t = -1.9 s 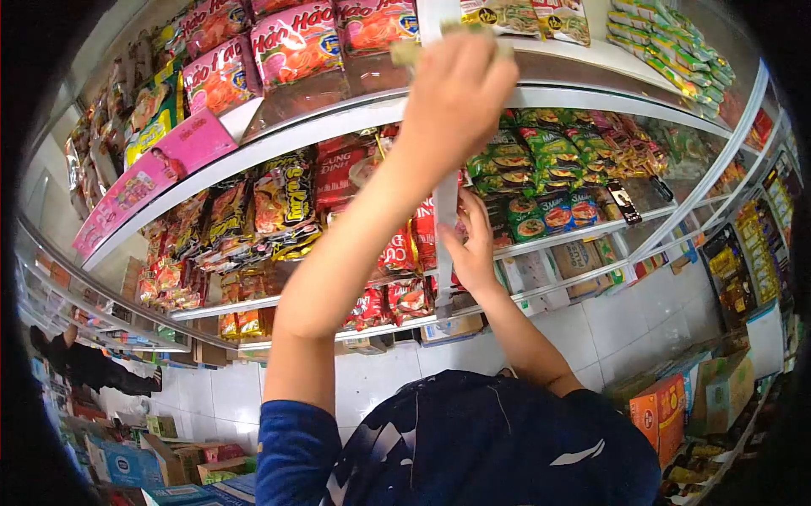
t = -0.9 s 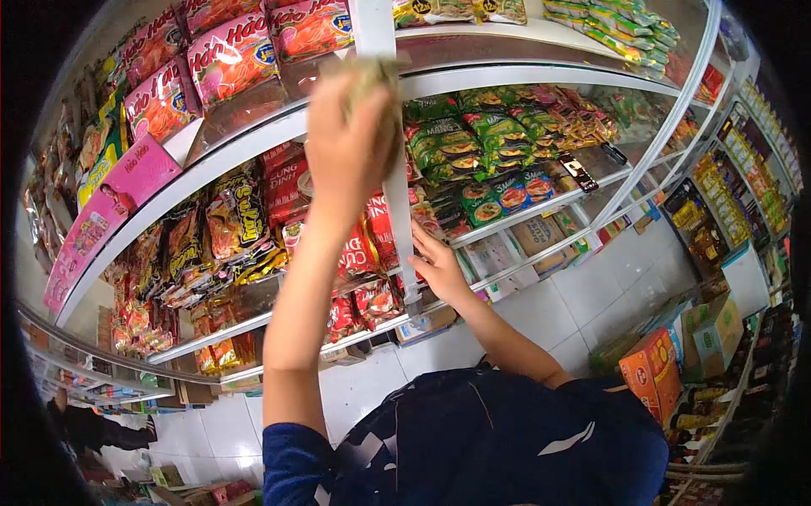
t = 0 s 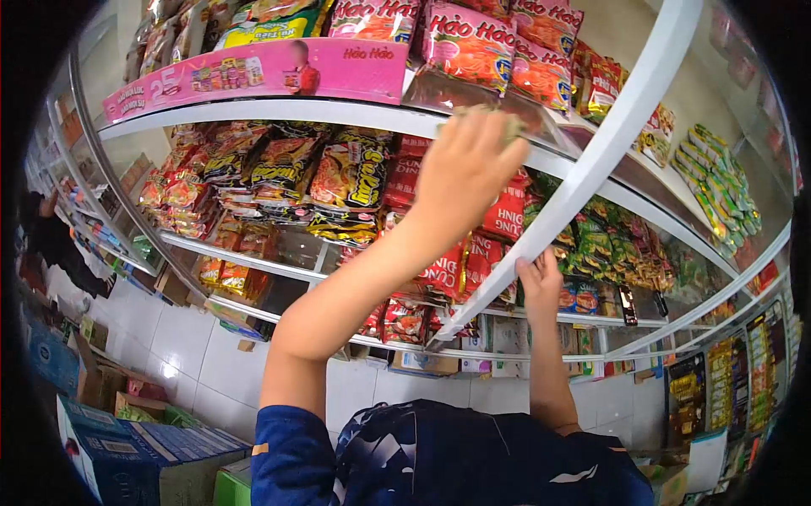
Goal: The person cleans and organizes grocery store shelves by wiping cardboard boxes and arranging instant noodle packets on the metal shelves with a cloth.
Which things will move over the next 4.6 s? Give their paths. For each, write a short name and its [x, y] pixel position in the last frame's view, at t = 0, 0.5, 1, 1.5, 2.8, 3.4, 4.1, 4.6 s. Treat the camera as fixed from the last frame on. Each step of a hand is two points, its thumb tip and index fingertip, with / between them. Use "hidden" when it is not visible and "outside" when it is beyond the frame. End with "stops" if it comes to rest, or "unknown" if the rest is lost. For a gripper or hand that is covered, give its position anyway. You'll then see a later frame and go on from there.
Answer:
olive-green cleaning cloth: [488, 124] [528, 272] [615, 414] [609, 490] outside outside outside outside
left hand: [502, 158]/[507, 140] [534, 281]/[538, 249] [610, 416]/[630, 407] outside outside outside outside outside
right hand: [525, 260]/[536, 235] [522, 260]/[522, 243] [618, 413]/[616, 389] [612, 488]/[613, 486] outside outside outside outside

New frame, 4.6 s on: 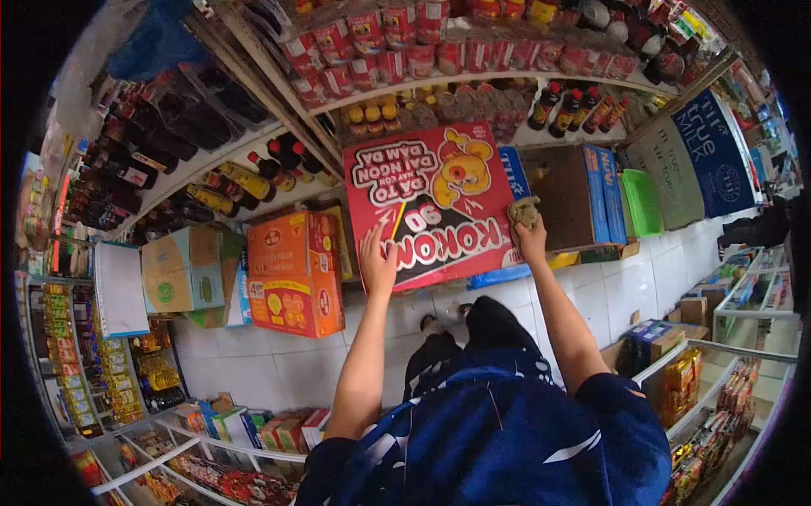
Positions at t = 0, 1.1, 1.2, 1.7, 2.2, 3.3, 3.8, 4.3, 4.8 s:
olive-green cleaning cloth: [523, 213] [524, 228] [518, 217] [503, 157] [515, 205] [478, 160] [500, 189] [523, 222] [507, 164]
left hand: [395, 246]/[379, 228] [531, 285]/[518, 258] [529, 286]/[516, 260] [524, 283]/[516, 259] [518, 281]/[514, 263] [517, 287]/[506, 268] [518, 293]/[499, 289] [537, 233]/[526, 221] [521, 168]/[506, 161]
right hand: [517, 226]/[528, 209] [525, 244]/[521, 224] [521, 230]/[514, 211] [503, 167]/[503, 151] [514, 215]/[516, 198] [474, 166]/[471, 152] [502, 265]/[495, 248] [551, 261]/[552, 245] [540, 277]/[545, 258]

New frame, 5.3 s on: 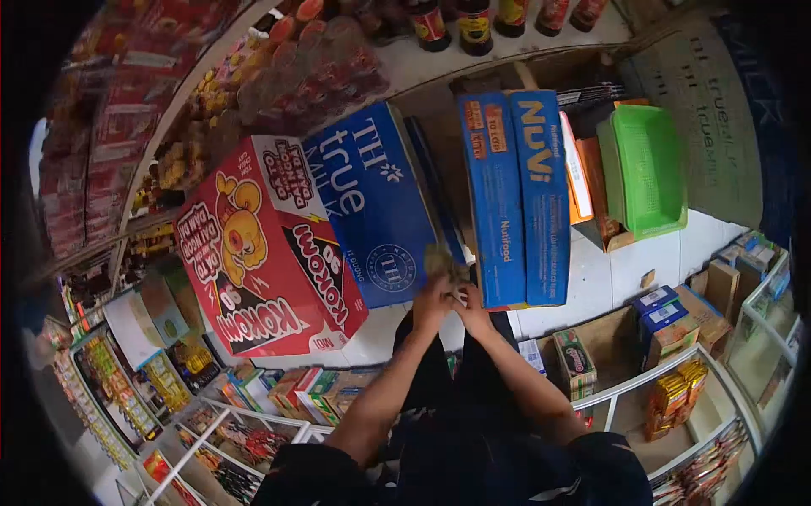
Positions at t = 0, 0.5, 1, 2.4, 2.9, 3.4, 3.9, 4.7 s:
olive-green cleaning cloth: [442, 266] [609, 292] [543, 251] [477, 154] [510, 202] [491, 138] [484, 216] [462, 245]
blue and brown NuVi cardboard box: [513, 199] [513, 199] [501, 198] [473, 196] [465, 193] [468, 199] [470, 199] [450, 201]
left hand: [444, 291]/[442, 273] [560, 290]/[566, 248] [536, 228]/[546, 187] [464, 234]/[432, 180] [472, 234]/[442, 179] [470, 233]/[442, 180] [472, 233]/[445, 178] [467, 224]/[446, 181]
right hand: [448, 307]/[460, 280] [606, 299]/[625, 272] [541, 242]/[545, 219] [464, 173]/[474, 134] [512, 189]/[514, 186] [479, 150]/[488, 130] [480, 234]/[492, 205] [448, 280]/[458, 233]

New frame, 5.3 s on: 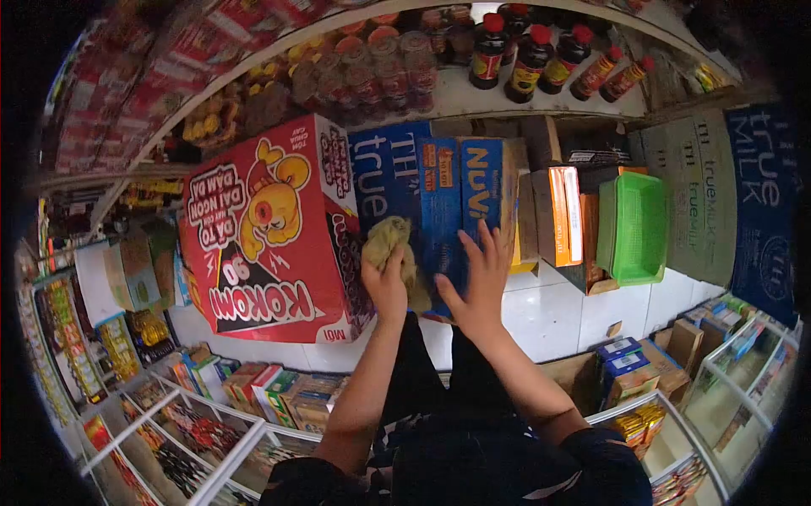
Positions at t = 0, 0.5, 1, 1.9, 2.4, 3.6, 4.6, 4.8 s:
olive-green cleaning cloth: [390, 248] [499, 262] [473, 251] [482, 241] [482, 184] [559, 193] [337, 389] [292, 404]
blue and brown NuVi cardboard box: [466, 221] [529, 223] [525, 224] [516, 220] [521, 219] [529, 230] [559, 140] [559, 140]
left hand: [404, 249]/[390, 234] [504, 247]/[495, 234] [486, 242]/[484, 236] [493, 231]/[482, 220] [477, 166]/[486, 162] [540, 207]/[544, 193] [337, 372]/[329, 359] [269, 382]/[268, 373]
right hand: [442, 275]/[464, 234] [503, 263]/[535, 224] [510, 263]/[539, 224] [509, 261]/[539, 223] [516, 262]/[547, 225] [562, 254]/[575, 236] [362, 406]/[326, 380] [287, 411]/[251, 389]

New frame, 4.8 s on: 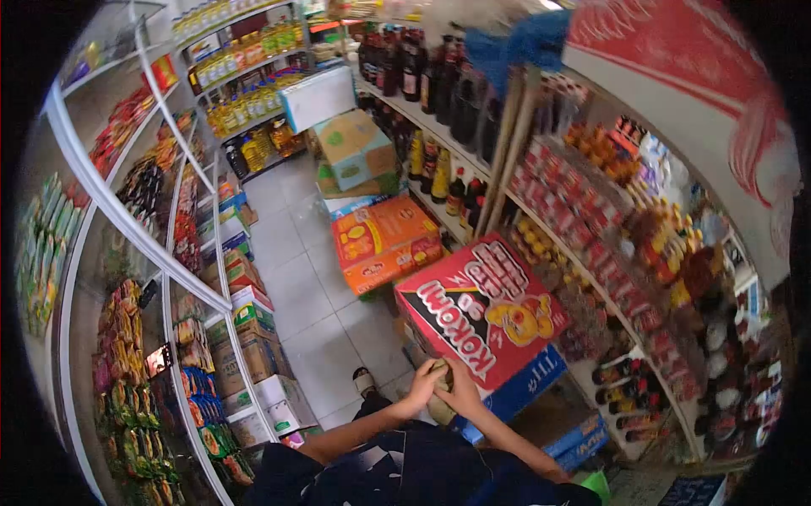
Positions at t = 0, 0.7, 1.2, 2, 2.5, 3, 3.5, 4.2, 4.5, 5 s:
olive-green cleaning cloth: [440, 390] [296, 271] [267, 233] [182, 199] [156, 253] [163, 211] [164, 264] [155, 276] [151, 270] [167, 191]
left hand: [445, 367]/[445, 363] [290, 265]/[289, 262] [253, 226]/[251, 228] [179, 209]/[170, 213] [177, 244]/[163, 244] [173, 240]/[163, 241] [174, 247]/[164, 251] [174, 247]/[166, 251] [176, 247]/[166, 251] [171, 230]/[162, 234]
right hand: [435, 389]/[445, 358] [297, 267]/[305, 260] [270, 228]/[274, 222] [186, 193]/[176, 191] [161, 245]/[152, 248] [167, 207]/[161, 207] [167, 253]/[160, 258] [154, 267]/[150, 269] [151, 258]/[149, 262] [168, 191]/[168, 189]

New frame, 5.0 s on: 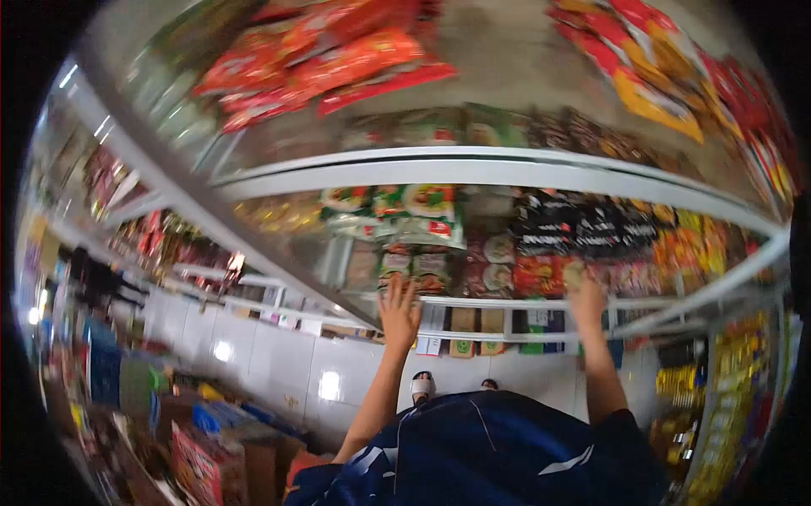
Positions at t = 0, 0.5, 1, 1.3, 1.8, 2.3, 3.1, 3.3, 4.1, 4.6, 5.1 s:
olive-green cleaning cloth: [577, 275] [500, 273] [611, 288] [515, 290] [300, 99] [541, 83] [504, 93] [504, 93] [504, 93] [511, 95] [238, 143]
left hand: [417, 305]/[411, 283] [432, 283]/[414, 264] [473, 309]/[475, 306] [535, 308]/[516, 279] [291, 136]/[260, 85] [646, 99]/[615, 37] [245, 497]/[263, 465] [244, 501]/[253, 473] outside [542, 118]/[559, 90] [223, 175]/[235, 137]
right hand: [569, 282]/[581, 278] [515, 287]/[515, 283] [612, 294]/[610, 291] [542, 316]/[532, 298] unknown

